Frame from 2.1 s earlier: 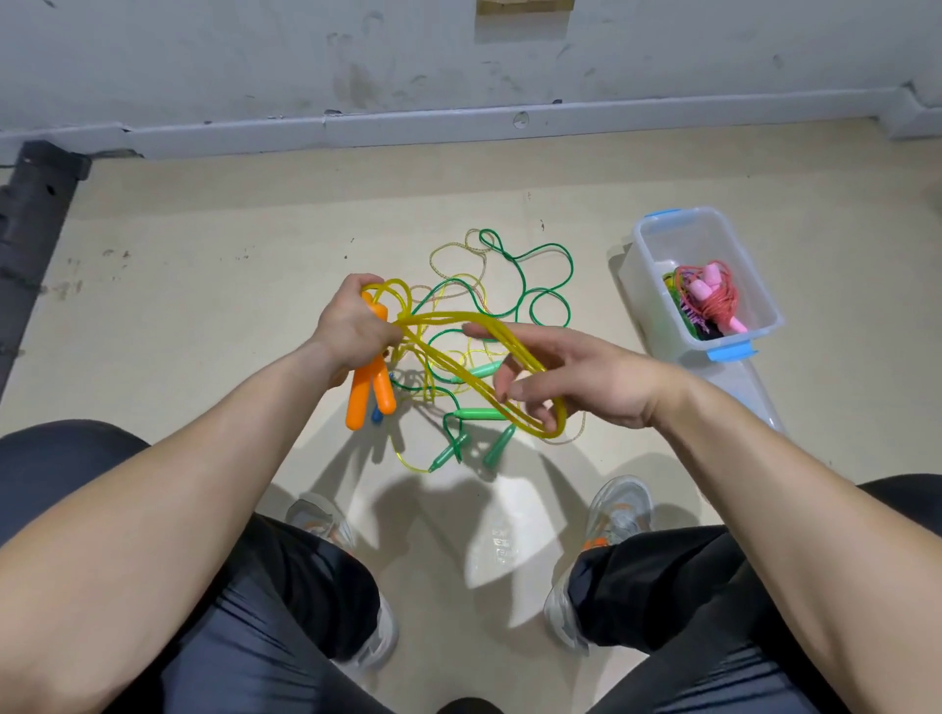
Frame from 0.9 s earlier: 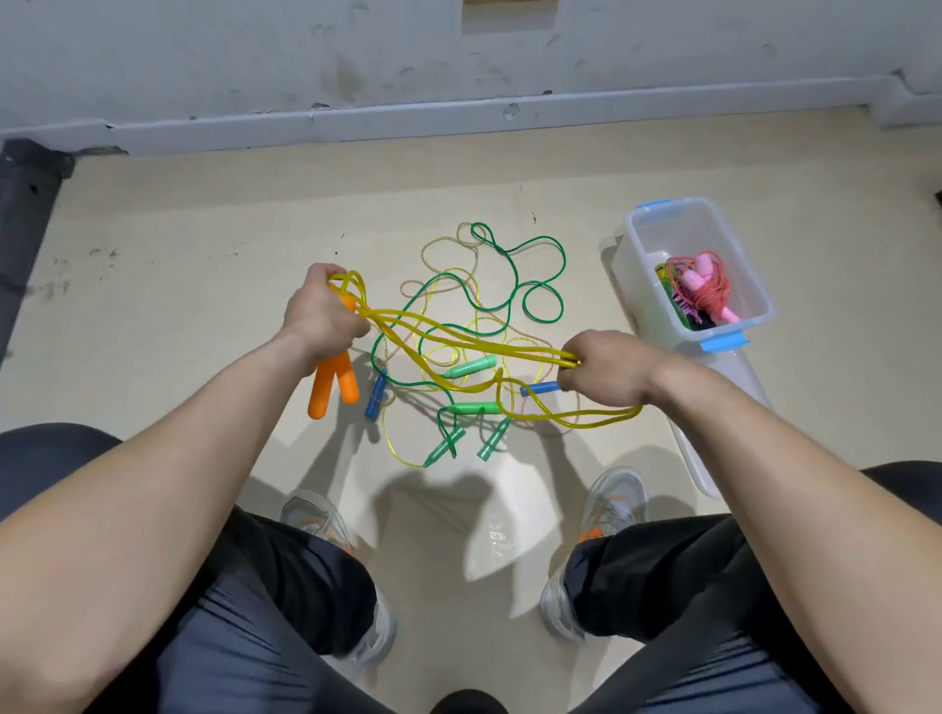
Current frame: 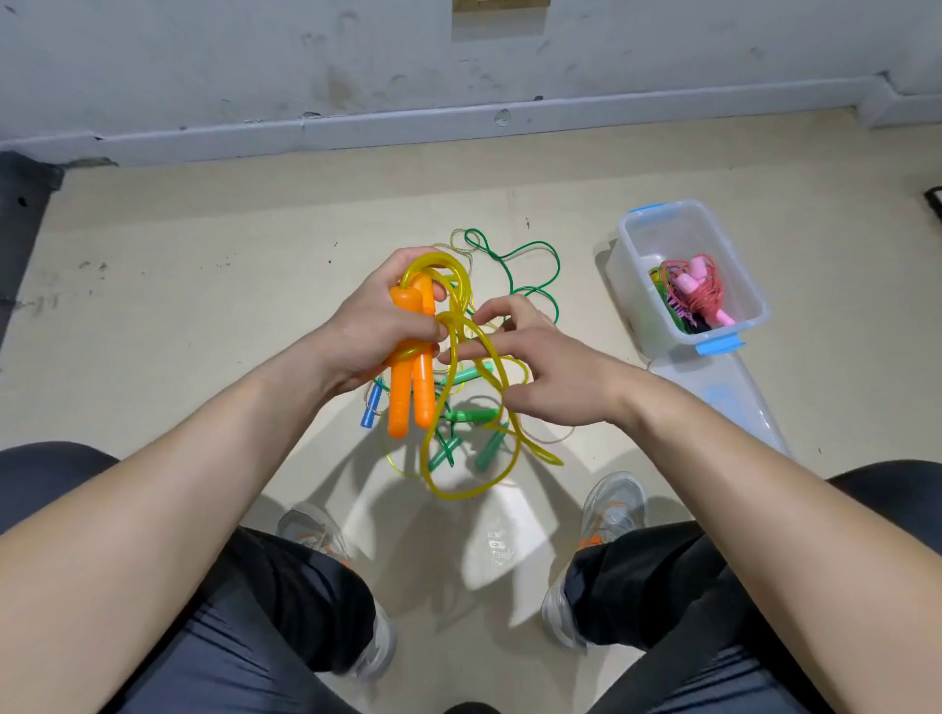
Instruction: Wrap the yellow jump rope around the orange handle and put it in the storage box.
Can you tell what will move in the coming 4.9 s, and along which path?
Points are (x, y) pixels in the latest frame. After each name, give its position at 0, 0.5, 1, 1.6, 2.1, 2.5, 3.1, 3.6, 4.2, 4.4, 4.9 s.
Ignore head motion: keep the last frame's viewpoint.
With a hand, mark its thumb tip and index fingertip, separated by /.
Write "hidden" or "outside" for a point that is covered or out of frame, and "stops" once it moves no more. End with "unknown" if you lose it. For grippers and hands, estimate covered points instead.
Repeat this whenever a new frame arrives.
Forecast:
yellow jump rope with orange handles: (425, 350) (423, 354) (423, 368) (399, 353) (404, 353) (426, 361) (435, 365) (450, 392) (454, 397) (454, 390) (449, 388)
left hand: (442, 342)/(450, 265) (439, 362)/(456, 291) (444, 378)/(464, 310) (407, 355)/(425, 293) (423, 348)/(443, 283) (450, 358)/(472, 288) (468, 341)/(468, 296) (469, 351)/(471, 331) (457, 359)/(468, 346) (451, 354)/(459, 340) (443, 354)/(452, 333)
right hand: (510, 396)/(439, 365) (517, 340)/(511, 364) (547, 298)/(555, 320) (563, 288)/(605, 306) (618, 310)/(621, 328) (494, 320)/(475, 329) (502, 334)/(500, 357) (463, 346)/(481, 396) (480, 363)/(490, 390) (482, 359)/(493, 386) (481, 360)/(468, 382)

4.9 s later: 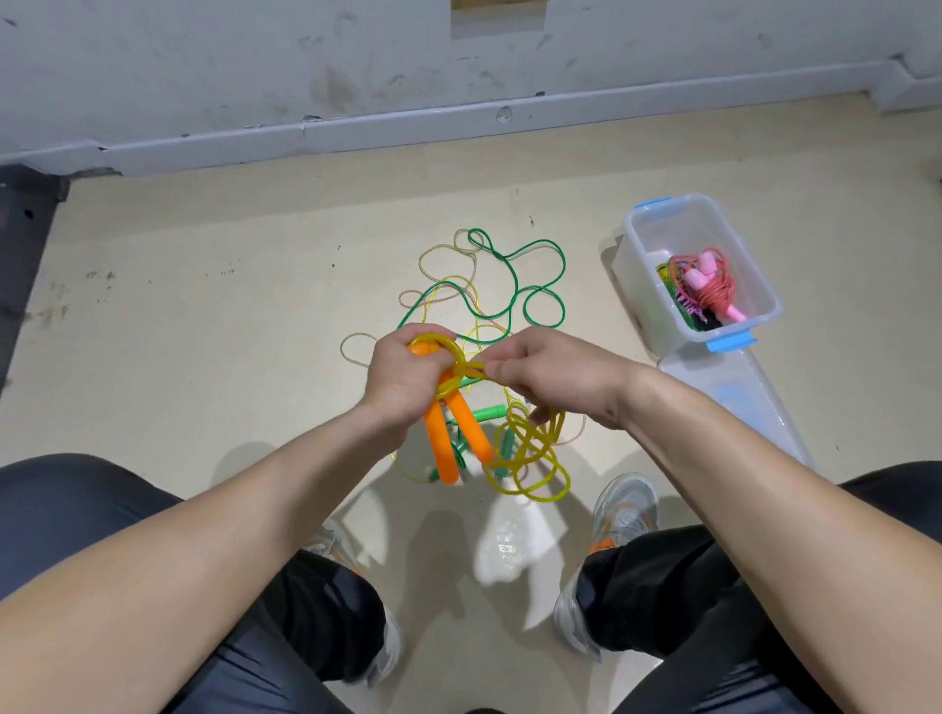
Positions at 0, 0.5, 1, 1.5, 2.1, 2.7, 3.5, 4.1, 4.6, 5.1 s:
yellow jump rope with orange handles: (453, 395) (457, 391) (445, 390) (427, 360) (447, 331) (447, 341) (454, 348) (451, 345) (454, 341) (445, 320)
left hand: (447, 359)/(456, 338) (469, 324)/(476, 336) (460, 328)/(467, 326) (430, 311)/(433, 305) (423, 283)/(421, 277) (452, 279)/(458, 286) (455, 282)/(453, 276) (452, 288)/(438, 291) (457, 294)/(421, 285) (445, 269)/(419, 261)
right hand: (486, 366)/(473, 389) (514, 359)/(482, 352) (506, 366)/(503, 393) (451, 372)/(445, 388) (444, 379)/(467, 410) (479, 371)/(502, 388) (474, 341)/(479, 377) (456, 388)/(462, 379) (473, 443)/(466, 408) (452, 413)/(432, 374)

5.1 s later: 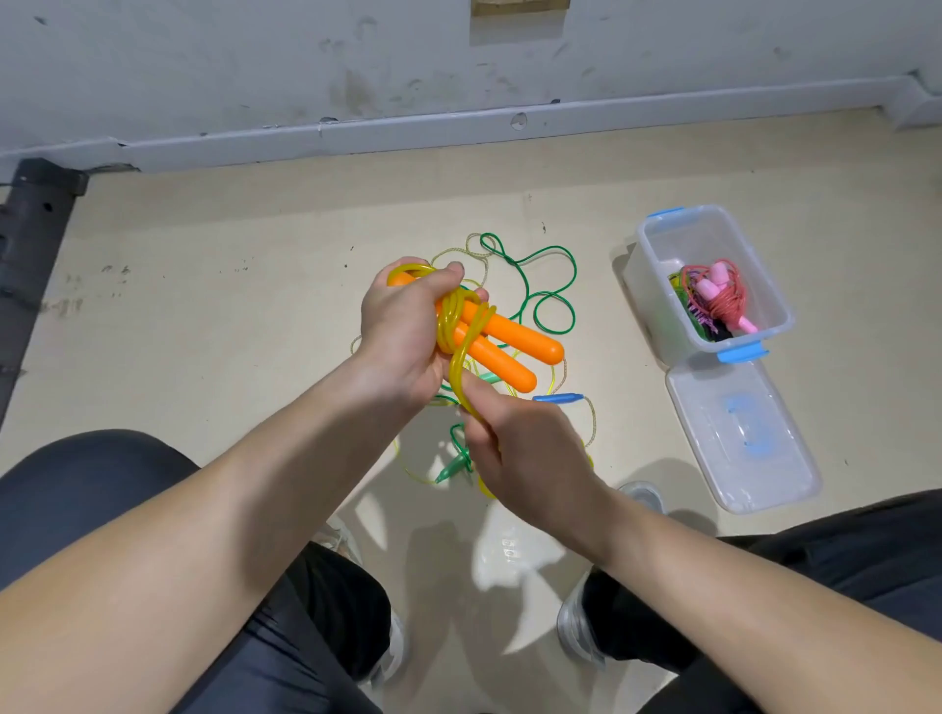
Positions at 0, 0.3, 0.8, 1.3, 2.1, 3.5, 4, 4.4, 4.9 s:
yellow jump rope with orange handles: (465, 324) (461, 312) (488, 367) (479, 332) (480, 332) (473, 314) (476, 364) (468, 381) (448, 383)
left hand: (466, 274)/(441, 265) (462, 261)/(433, 253) (521, 336)/(495, 297) (486, 282)/(457, 263) (478, 267)/(447, 250) (467, 263)/(469, 267) (506, 325)/(491, 290) (511, 339)/(499, 311) (475, 343)/(476, 321)
right hand: (469, 417)/(451, 377) (474, 388)/(440, 402) (509, 372)/(553, 385) (505, 369)/(524, 377) (463, 382)/(478, 429) (481, 395)/(496, 415) (535, 386)/(543, 390) (566, 391)/(582, 369) (571, 405)/(566, 389)

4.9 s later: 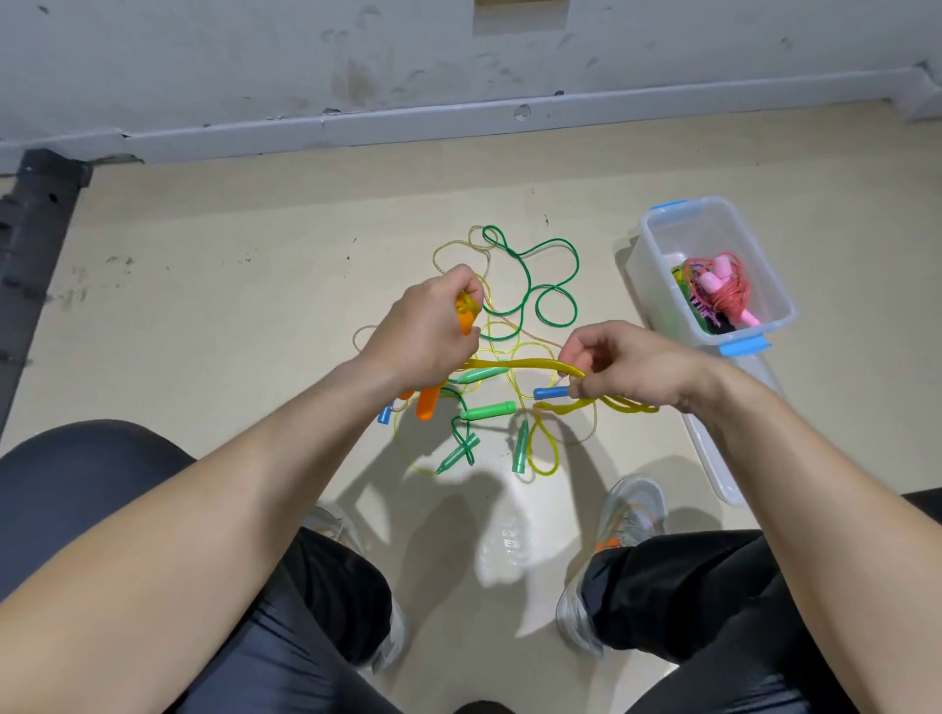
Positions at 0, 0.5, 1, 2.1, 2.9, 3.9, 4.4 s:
yellow jump rope with orange handles: (449, 371) (446, 313) (477, 324) (461, 386) (433, 379) (436, 389) (444, 390)
left hand: (476, 331)/(477, 309) (426, 251)/(394, 235) (480, 277)/(476, 282) (512, 373)/(524, 332) (473, 362)/(498, 339) (476, 375)/(505, 348) (479, 377)/(521, 354)
right hand: (571, 394)/(566, 377) (452, 402)/(437, 407) (513, 380)/(527, 378) (549, 327)/(563, 335) (579, 336)/(582, 334) (572, 359)/(559, 362) (527, 368)/(517, 373)

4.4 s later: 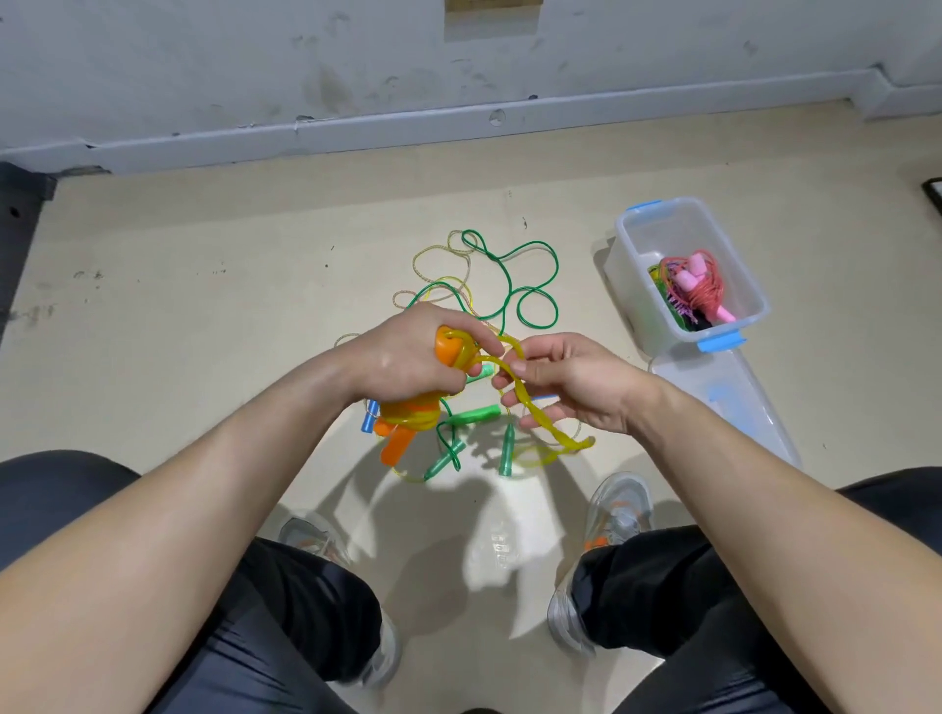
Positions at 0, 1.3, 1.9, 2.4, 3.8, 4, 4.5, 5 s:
yellow jump rope with orange handles: (424, 397) (450, 394) (432, 381) (446, 402) (417, 359) (431, 356) (395, 304) (416, 334)
left hand: (458, 384)/(499, 359) (422, 402)/(452, 391) (371, 404)/(393, 383) (345, 357)/(354, 344) (435, 320)/(450, 292) (445, 307)/(455, 278) (385, 256)/(380, 232) (424, 298)/(427, 266)
right hand: (506, 372)/(497, 377) (536, 340)/(552, 346) (533, 415)/(548, 403) (524, 438)/(517, 418) (536, 444)/(525, 397) (450, 447)/(402, 413) (467, 332)/(453, 404) (510, 298)/(520, 341)

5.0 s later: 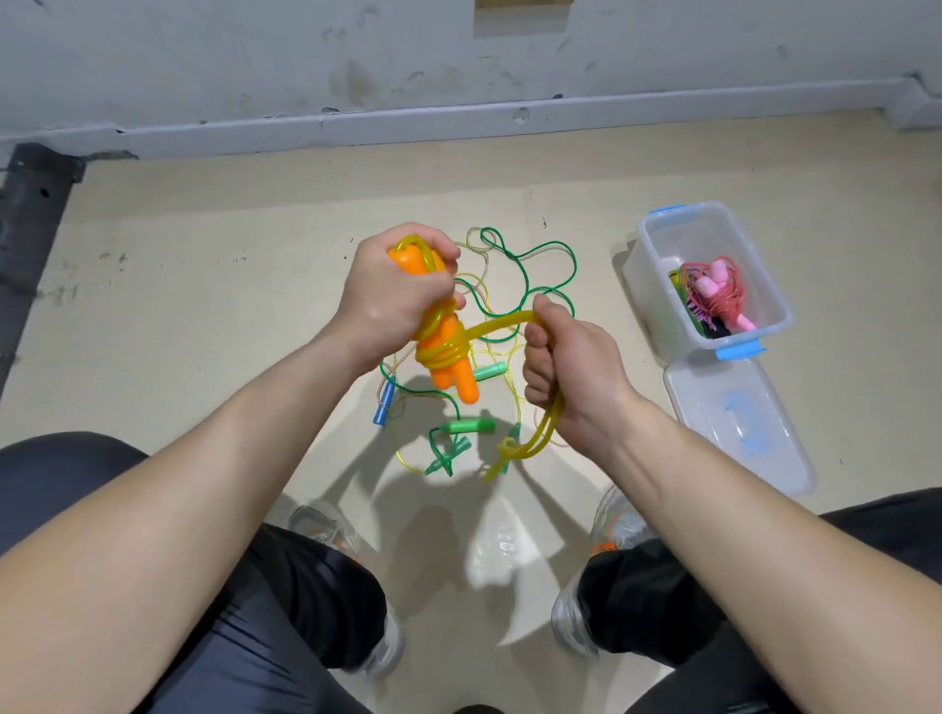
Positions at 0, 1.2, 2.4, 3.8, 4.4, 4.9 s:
yellow jump rope with orange handles: (440, 327) (466, 295) (464, 298) (481, 276) (480, 327) (483, 313)
left hand: (448, 292)/(454, 260) (449, 244)/(443, 222) (445, 240)/(436, 221) (450, 223)/(438, 204) (495, 265)/(496, 253) (496, 259)/(489, 238)
right hand: (536, 295)/(545, 338) (484, 330)/(484, 363) (508, 338)/(490, 332) (467, 344)/(469, 313) (524, 328)/(554, 346) (541, 296)/(515, 313)

